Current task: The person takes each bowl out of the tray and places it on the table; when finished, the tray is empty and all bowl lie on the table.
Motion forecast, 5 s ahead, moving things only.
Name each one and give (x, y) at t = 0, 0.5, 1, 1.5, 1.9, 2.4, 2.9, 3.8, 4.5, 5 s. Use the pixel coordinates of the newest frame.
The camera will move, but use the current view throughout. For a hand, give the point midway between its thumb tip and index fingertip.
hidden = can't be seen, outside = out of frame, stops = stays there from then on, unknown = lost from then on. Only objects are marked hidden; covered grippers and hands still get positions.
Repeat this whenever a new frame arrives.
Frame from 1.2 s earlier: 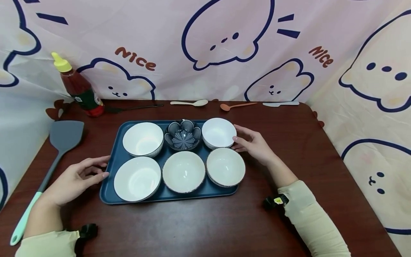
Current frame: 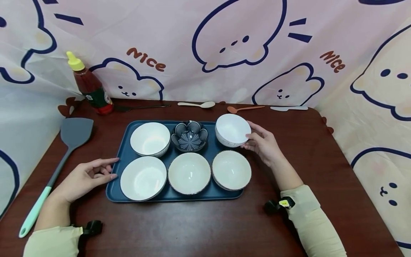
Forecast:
small white bowl: (232, 130) (250, 122) stops
cream patterned bowl: (231, 171) (231, 171) (231, 171) (231, 171) (231, 171) (231, 171) (231, 171) (238, 168) (261, 157) (276, 145)
right hand: (242, 128) (258, 123) (256, 125) (259, 125) (261, 135) (246, 153) (238, 162) (246, 159) (271, 150) (285, 140)

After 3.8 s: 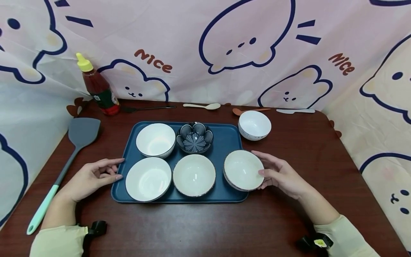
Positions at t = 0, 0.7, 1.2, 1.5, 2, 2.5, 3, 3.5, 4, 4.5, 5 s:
cream patterned bowl: (243, 171) (267, 160) (282, 148) (289, 141) (289, 131) (286, 127) stops
right hand: (252, 162) (277, 153) (292, 143) (298, 137) (297, 128) (294, 125) (296, 126) (301, 130) (296, 135) (277, 138) (254, 138)

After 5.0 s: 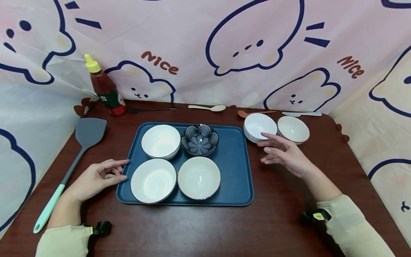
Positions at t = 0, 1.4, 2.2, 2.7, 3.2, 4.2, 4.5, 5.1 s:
dark blue flower-shaped bowl: (200, 141) (199, 140) (204, 139) (216, 137) (231, 143) (263, 156) (266, 157) (268, 158)
right hand: (260, 141) (209, 133) (212, 131) (226, 129) (242, 135) (272, 146) (275, 148) (277, 150)

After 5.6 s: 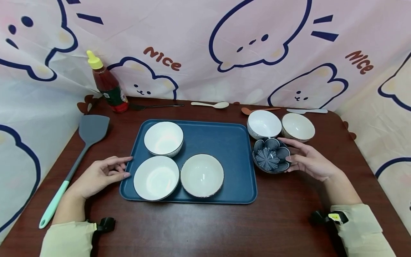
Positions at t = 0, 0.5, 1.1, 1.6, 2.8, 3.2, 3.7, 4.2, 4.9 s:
right hand: (280, 148) (280, 148) (280, 150) (289, 146) (245, 151) (227, 156) (211, 163) (207, 165) (216, 162)

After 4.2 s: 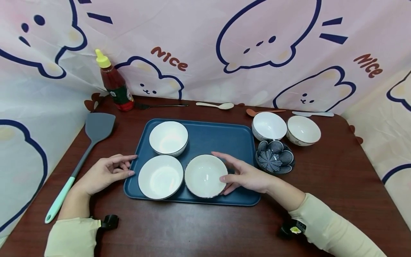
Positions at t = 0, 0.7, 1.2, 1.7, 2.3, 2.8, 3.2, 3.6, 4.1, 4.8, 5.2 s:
cream bowl with brown rim: (206, 176) (214, 173) (233, 164) (257, 159) (297, 158) (318, 157) (321, 160) (318, 162) (314, 162) stops
right hand: (212, 165) (220, 163) (242, 154) (268, 149) (309, 151) (329, 152) (333, 155) (329, 157) (324, 157) (328, 157) (339, 152)

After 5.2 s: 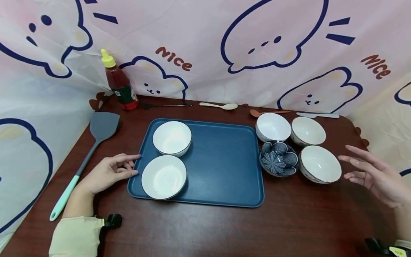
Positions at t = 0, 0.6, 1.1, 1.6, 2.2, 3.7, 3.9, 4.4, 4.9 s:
white bowl with black rim: (172, 138) (172, 138) (172, 138) (172, 138) (172, 138) (172, 139) (172, 138) (175, 136) (186, 137)
right hand: (345, 154) (322, 152) (300, 149) (270, 145) (235, 140) (181, 131) (180, 131) (183, 129) (196, 129)

